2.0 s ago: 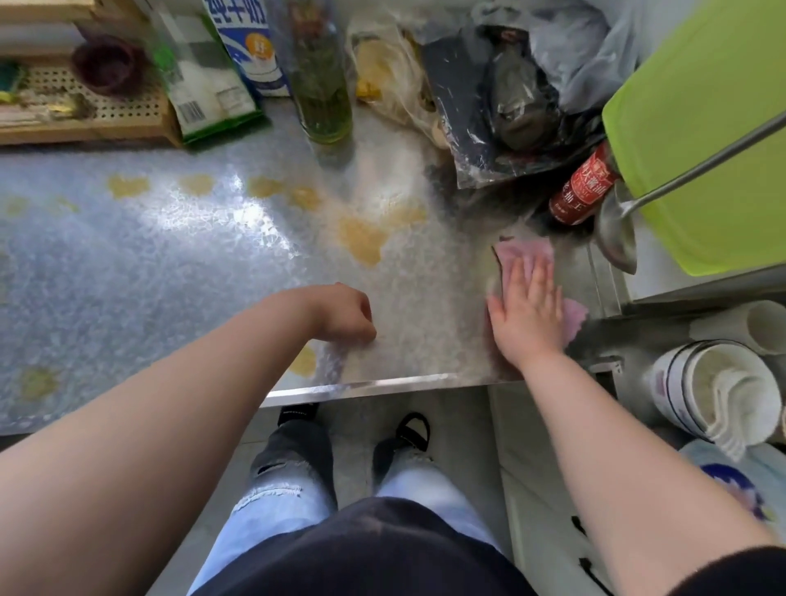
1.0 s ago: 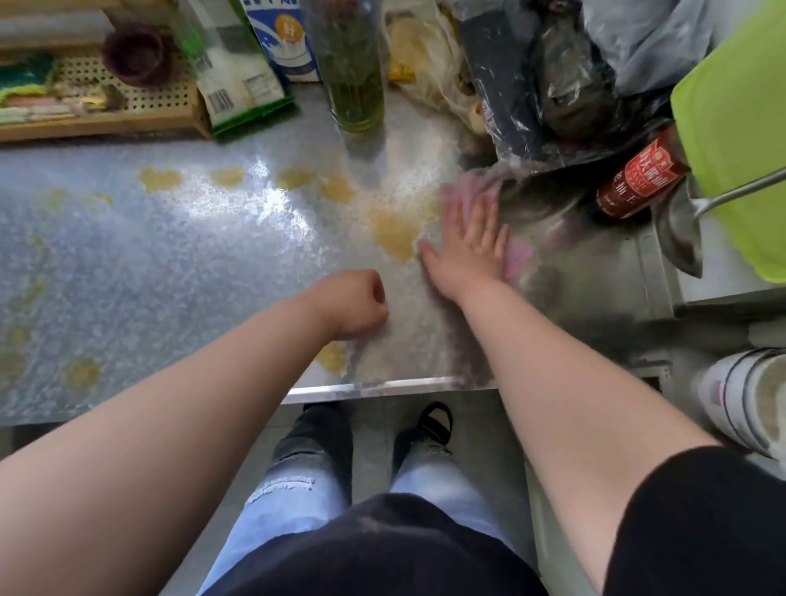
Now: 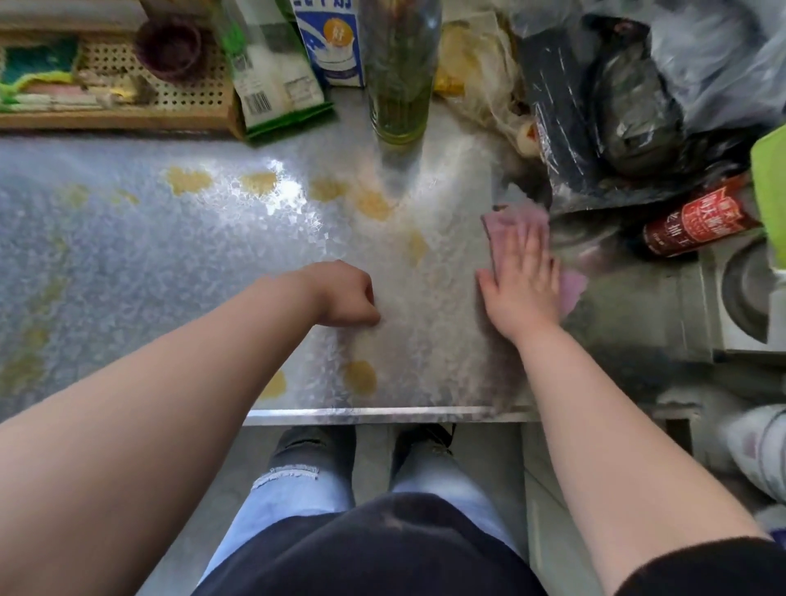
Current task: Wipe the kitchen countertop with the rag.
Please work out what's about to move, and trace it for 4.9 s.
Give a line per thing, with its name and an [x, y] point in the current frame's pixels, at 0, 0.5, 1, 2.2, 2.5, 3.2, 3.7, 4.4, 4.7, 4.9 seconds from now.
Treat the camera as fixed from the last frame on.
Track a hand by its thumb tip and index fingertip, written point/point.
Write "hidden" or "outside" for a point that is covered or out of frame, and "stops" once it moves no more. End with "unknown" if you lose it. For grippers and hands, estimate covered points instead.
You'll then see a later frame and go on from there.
pink cleaning rag: [528, 254] [487, 236] [479, 165] [443, 232] [446, 313] [394, 352] [347, 348] [517, 342] [365, 350] [462, 343]
left hand: [372, 310]/[359, 309] [370, 307]/[363, 305] [364, 313]/[364, 303] [335, 320]/[333, 320] [323, 308]/[329, 306] [291, 335]/[297, 319] [291, 321]/[298, 318] [276, 350]/[290, 316] [271, 368]/[281, 324] [263, 363]/[279, 312]
right hand: [483, 268]/[516, 226] [440, 264]/[471, 209] [436, 183]/[462, 139] [401, 249]/[424, 203] [419, 334]/[432, 288] [359, 358]/[392, 320] [299, 359]/[336, 319] [468, 333]/[514, 308] [338, 380]/[347, 331] [434, 352]/[468, 314]

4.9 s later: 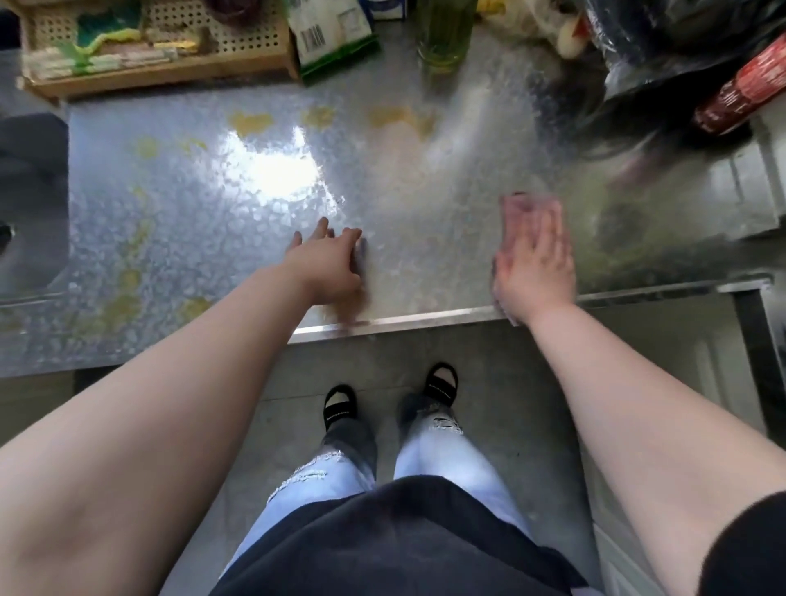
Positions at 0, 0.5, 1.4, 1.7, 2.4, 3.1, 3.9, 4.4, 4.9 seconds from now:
pink cleaning rag: [528, 243] [322, 261] [281, 274] [482, 265] [476, 191] [451, 137] [408, 121] [362, 119] [342, 105]
left hand: [349, 271]/[355, 229] [258, 286]/[260, 261] [253, 279]/[264, 234] [265, 241]/[265, 227] [306, 216]/[284, 220] [293, 221]/[273, 222] stops
right hand: [502, 255]/[531, 216] [284, 288]/[306, 236] [247, 300]/[272, 251] [452, 286]/[489, 250] [452, 214]/[478, 167] [425, 165]/[448, 113] [383, 155]/[394, 100] [345, 158]/[343, 105] [309, 130]/[320, 82]

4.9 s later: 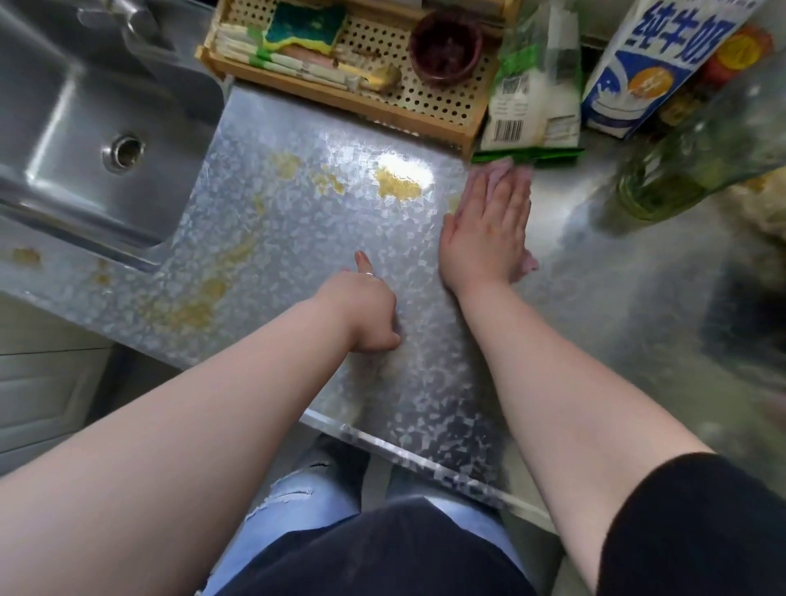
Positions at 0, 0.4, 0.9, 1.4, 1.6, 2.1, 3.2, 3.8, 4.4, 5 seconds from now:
pink cleaning rag: [500, 209] [455, 226] [462, 238] [363, 177] [425, 226] [322, 156] [377, 187] [390, 170] [247, 122] [383, 218]
left hand: [392, 323]/[373, 303] [398, 321]/[375, 300] [345, 291]/[352, 276] [302, 284]/[327, 259] [297, 274]/[324, 251] [214, 214]/[218, 193] [192, 220]/[208, 191] [183, 212]/[213, 172] [185, 213]/[211, 171] [190, 198]/[214, 166]
right hand: [451, 220]/[489, 173] [423, 252]/[438, 198] [422, 255]/[458, 212] [340, 201]/[350, 152] [393, 247]/[426, 207] [292, 171]/[310, 125] [343, 191]/[381, 158] [366, 181]/[395, 140] [221, 141]/[230, 97] [358, 236]/[389, 196]

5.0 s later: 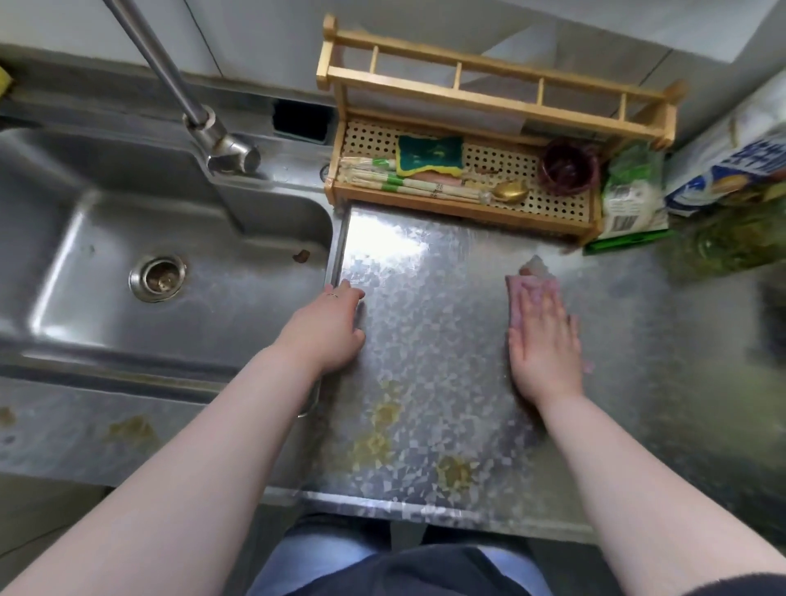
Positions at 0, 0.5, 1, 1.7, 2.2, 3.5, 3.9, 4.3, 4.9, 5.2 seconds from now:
pink cleaning rag: [537, 310] [394, 334] [476, 376] [422, 435] [598, 459] [292, 433] [413, 440] [262, 448] [258, 437] [340, 450]
left hand: [355, 325]/[361, 288] [322, 352]/[334, 314] [352, 394]/[366, 348] [367, 399]/[365, 355] [356, 404]/[374, 351] [219, 489]/[257, 377] [208, 478]/[236, 372] [230, 447]/[265, 385] [312, 491]/[276, 422] [382, 521]/[368, 443]
right hand: [516, 329]/[531, 288] [366, 353]/[376, 303] [452, 396]/[464, 349] [390, 456]/[414, 406] [561, 461]/[595, 430] [267, 444]/[290, 398] [376, 444]/[418, 415] [238, 448]/[266, 395] [372, 520]/[385, 466] [386, 545]/[386, 498]

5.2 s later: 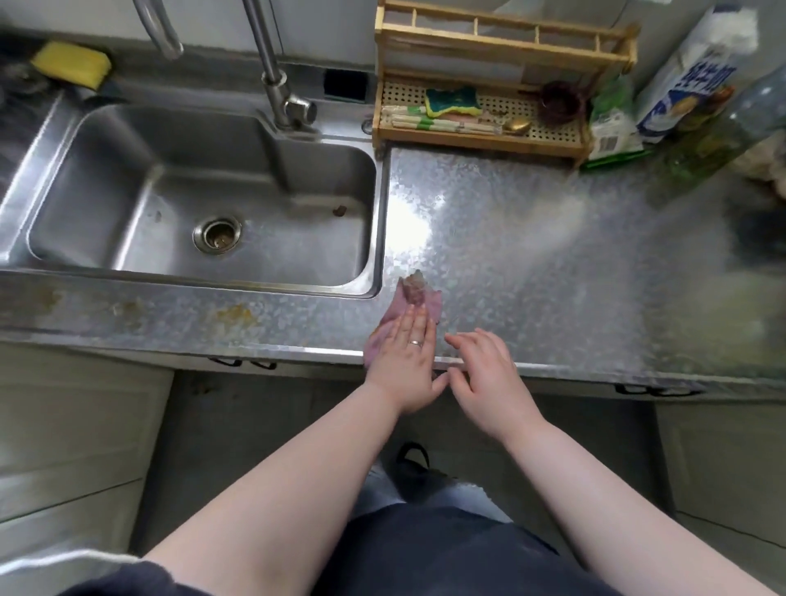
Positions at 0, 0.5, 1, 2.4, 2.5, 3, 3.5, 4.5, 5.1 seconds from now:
pink cleaning rag: [405, 318] [329, 315] [307, 313] [234, 310] [186, 309] [368, 315] [217, 307] [55, 294] [133, 297]
left hand: [446, 367]/[427, 314] [361, 352]/[344, 306] [279, 338]/[293, 309] [144, 343]/[165, 273] [151, 329]/[164, 269] [142, 343]/[150, 267] [142, 344]/[153, 256] [36, 342]/outside outside
right hand: [455, 369]/[450, 341] [437, 366]/[426, 341] [316, 311]/[329, 276] [212, 311]/[235, 276] [164, 314]/[185, 276] [350, 325]/[383, 298] [190, 319]/[207, 277] [37, 338]/[21, 296] [141, 333]/[112, 296]

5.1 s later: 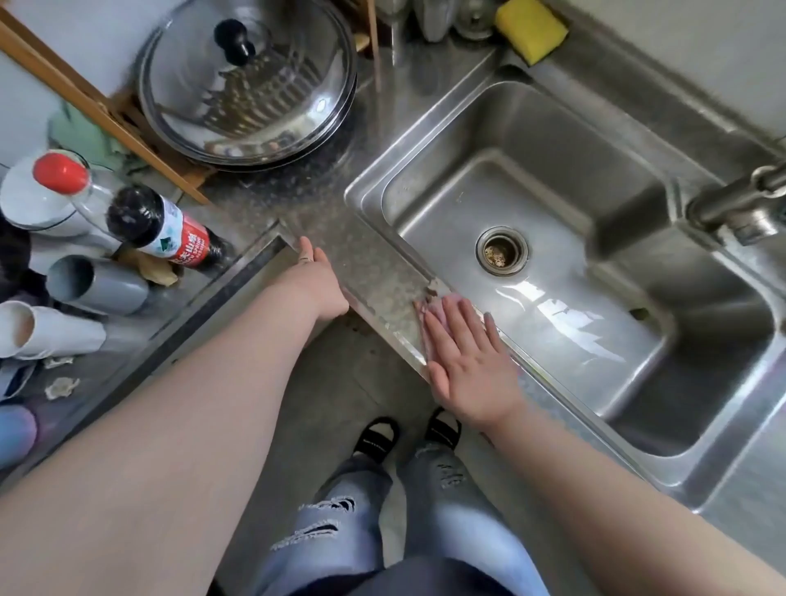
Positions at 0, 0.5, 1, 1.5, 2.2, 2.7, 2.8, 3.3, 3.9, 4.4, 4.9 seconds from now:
pink cleaning rag: [452, 326] [406, 292] [335, 204] [364, 227] [467, 351] [611, 489] [625, 502] [586, 432] [705, 427] [705, 422] [567, 387]
left hand: [334, 297]/[315, 241] [321, 287]/[320, 250] [289, 214]/[270, 199] [308, 237]/[305, 205] [385, 296]/[403, 243] [472, 357]/[479, 315] [487, 360]/[492, 328] [502, 349]/[498, 335] [538, 357]/[523, 345] [536, 343]/[521, 339] [458, 264]/[468, 258]
right hand: [436, 363]/[436, 311] [390, 343]/[385, 292] [307, 235]/[311, 194] [334, 233]/[361, 199] [463, 332]/[486, 320] [645, 462]/[654, 451] [660, 475]/[657, 463] [557, 421]/[587, 408] [683, 406]/[738, 384] [724, 418]/[726, 390] [570, 386]/[558, 383]

